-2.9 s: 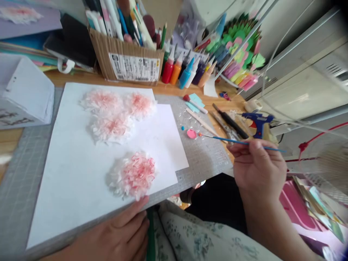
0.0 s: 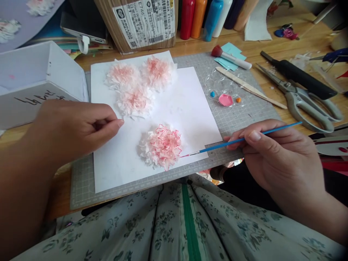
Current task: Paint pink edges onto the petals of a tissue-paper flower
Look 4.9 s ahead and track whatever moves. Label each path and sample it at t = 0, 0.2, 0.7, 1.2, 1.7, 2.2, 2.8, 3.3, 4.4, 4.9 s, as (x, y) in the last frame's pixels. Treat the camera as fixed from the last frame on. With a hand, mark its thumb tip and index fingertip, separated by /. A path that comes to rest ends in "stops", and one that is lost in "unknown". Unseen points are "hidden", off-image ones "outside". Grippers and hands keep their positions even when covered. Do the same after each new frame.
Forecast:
thin blue paintbrush: (241, 140) (242, 140) (238, 141) (237, 143) (236, 145) (236, 145) (239, 142) (235, 145) (244, 151) (274, 177)
left hand: (112, 117)/(100, 124) (118, 119)/(105, 128) (115, 118)/(103, 130) (113, 116)/(102, 130) (116, 116)/(103, 129) (118, 116)/(105, 127) (117, 117)/(104, 126) (117, 117)/(105, 125) stops
right hand: (246, 130)/(247, 136) (246, 133)/(247, 139) (245, 132)/(246, 136) (244, 134)/(244, 139) (244, 137)/(242, 141) (241, 135)/(242, 140) (245, 134)/(246, 139) (240, 137)/(239, 141) (241, 148)/(245, 150) (239, 175)/(250, 173)

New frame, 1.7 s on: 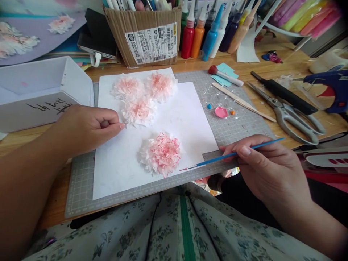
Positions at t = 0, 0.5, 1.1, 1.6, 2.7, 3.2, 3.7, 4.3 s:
thin blue paintbrush: (232, 154) (231, 154) (234, 152) (230, 154) (238, 160) (264, 184) (262, 179) (270, 181)
right hand: (238, 147)/(236, 151) (236, 146)/(237, 149) (238, 144)/(240, 149) (235, 147)/(234, 151) (235, 158)/(239, 159) (234, 183)/(242, 179) (236, 180)/(245, 177) (241, 176)/(250, 179)

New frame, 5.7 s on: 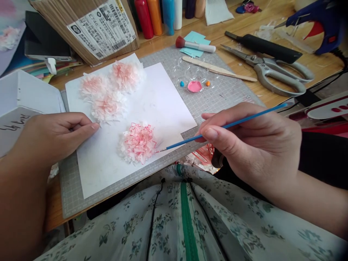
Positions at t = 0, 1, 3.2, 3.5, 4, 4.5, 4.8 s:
thin blue paintbrush: (221, 128) (216, 115) (203, 103) stops
right hand: (200, 128)/(206, 136) (195, 120)/(200, 120) (201, 99)/(202, 102) (194, 103)/(197, 108) (190, 103)/(193, 109) (191, 100)/(194, 108) (192, 105)/(196, 113)

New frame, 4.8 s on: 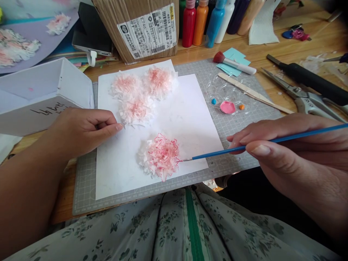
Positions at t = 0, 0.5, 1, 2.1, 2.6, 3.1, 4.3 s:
thin blue paintbrush: (263, 144) (262, 146) (260, 144) (261, 143) (258, 142) (255, 146) (310, 98)
left hand: (119, 126)/(109, 133) (118, 126)/(107, 134) (118, 126)/(107, 134) (118, 126)/(109, 133) (119, 127)/(109, 134) (120, 125)/(109, 134) (90, 175)/(83, 194)
right hand: (248, 143)/(246, 150) (243, 144)/(243, 151) (246, 143)/(244, 149) (247, 142)/(245, 149) (261, 140)/(258, 141) (246, 146)/(240, 147) outside/(323, 90)

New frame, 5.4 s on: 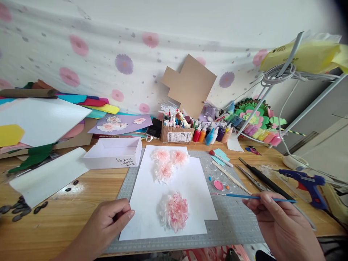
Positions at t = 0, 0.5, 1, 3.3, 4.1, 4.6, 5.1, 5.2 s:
thin blue paintbrush: (254, 197) (262, 196) (275, 200) (271, 182) (231, 199) (228, 199) stops
left hand: (133, 208)/(118, 224) (132, 208)/(118, 223) (133, 209)/(118, 226) (150, 168)/(139, 175) (150, 179)/(138, 179) stops
right hand: (264, 195)/(262, 196) (265, 195)/(265, 197) (276, 202)/(278, 199) (269, 177)/(273, 180) (232, 194)/(233, 198) (230, 194)/(230, 198) unknown

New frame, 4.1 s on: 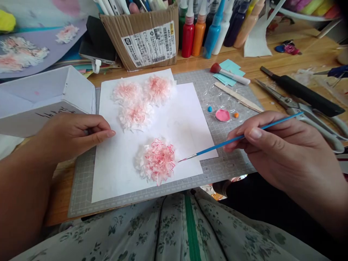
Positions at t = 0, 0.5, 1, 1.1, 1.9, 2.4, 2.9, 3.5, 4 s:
thin blue paintbrush: (240, 137) (234, 137) (234, 135) (233, 135) (234, 130) (237, 129) (237, 129) (237, 129) (234, 132)
left hand: (111, 133)/(102, 135) (109, 133)/(102, 135) (109, 132)/(103, 135) (109, 131)/(103, 135) (106, 130)/(99, 134) stops
right hand: (248, 128)/(246, 134) (240, 130)/(238, 134) unknown

